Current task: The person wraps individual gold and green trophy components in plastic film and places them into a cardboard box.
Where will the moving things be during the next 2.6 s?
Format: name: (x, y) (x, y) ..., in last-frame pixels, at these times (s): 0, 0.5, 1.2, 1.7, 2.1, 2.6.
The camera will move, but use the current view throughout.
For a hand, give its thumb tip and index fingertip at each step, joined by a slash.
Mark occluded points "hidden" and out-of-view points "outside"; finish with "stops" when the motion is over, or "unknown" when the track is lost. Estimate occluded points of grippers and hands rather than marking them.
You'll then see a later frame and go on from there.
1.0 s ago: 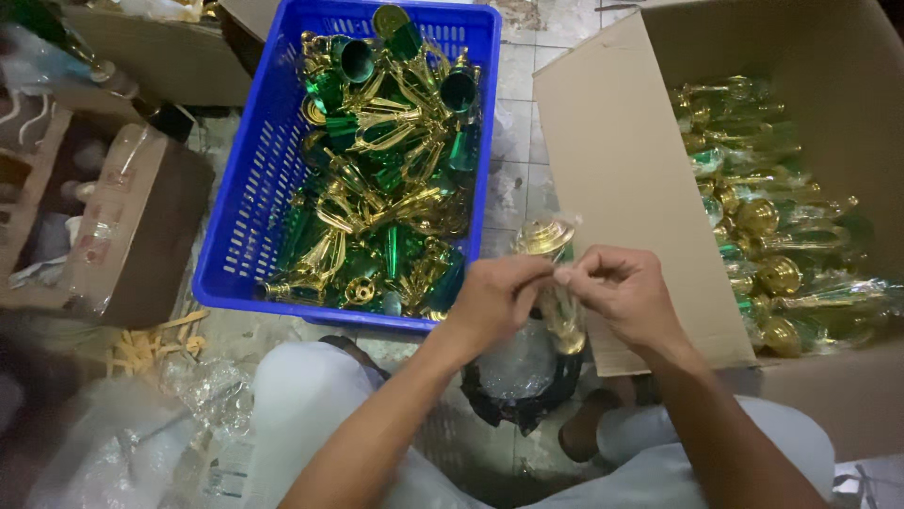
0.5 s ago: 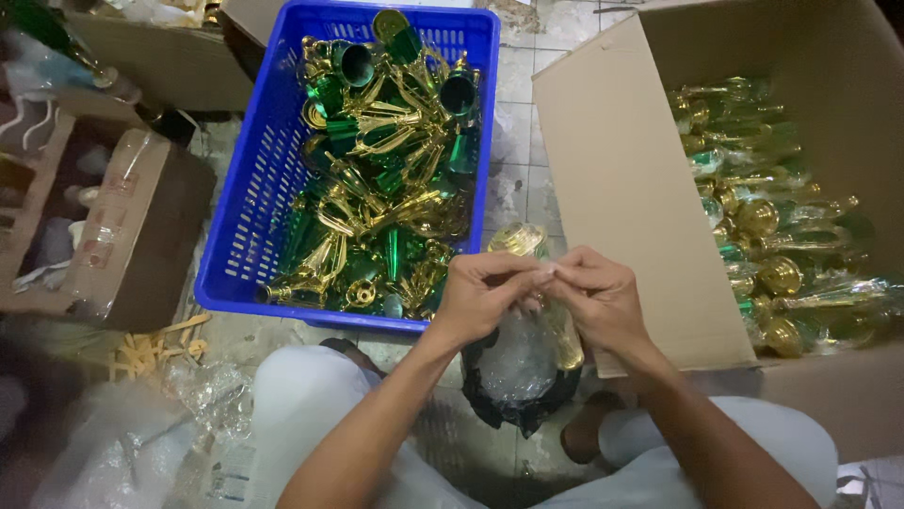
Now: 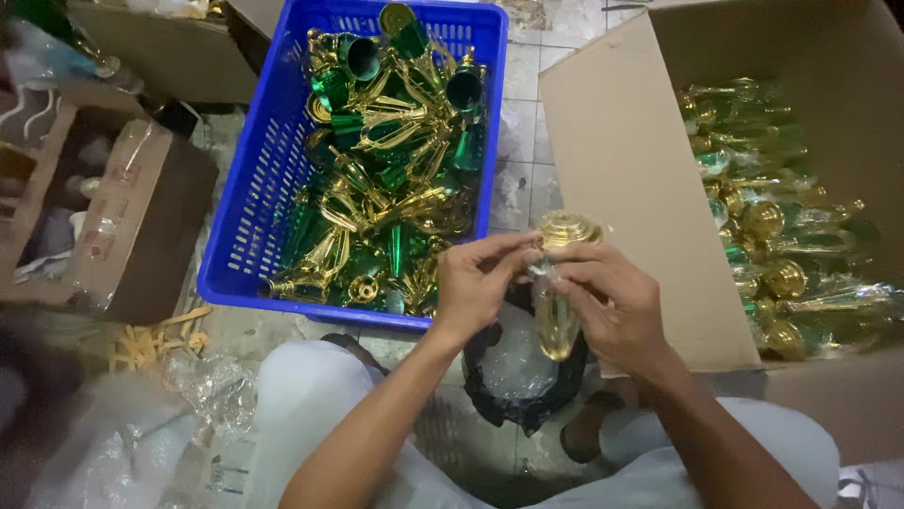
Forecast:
gold and green trophy component in clear plastic wrap: (559, 283) (539, 294) (537, 296) (542, 298) (546, 306) (539, 292)
left hand: (538, 253)/(535, 232) (551, 268)/(556, 258) (544, 258)/(553, 246) (548, 270)/(552, 270) (552, 272)/(556, 275) (556, 269)/(555, 278)
right hand: (555, 272)/(554, 269) (558, 270)/(562, 252) (555, 273)/(554, 262) (566, 269)/(561, 262) stops

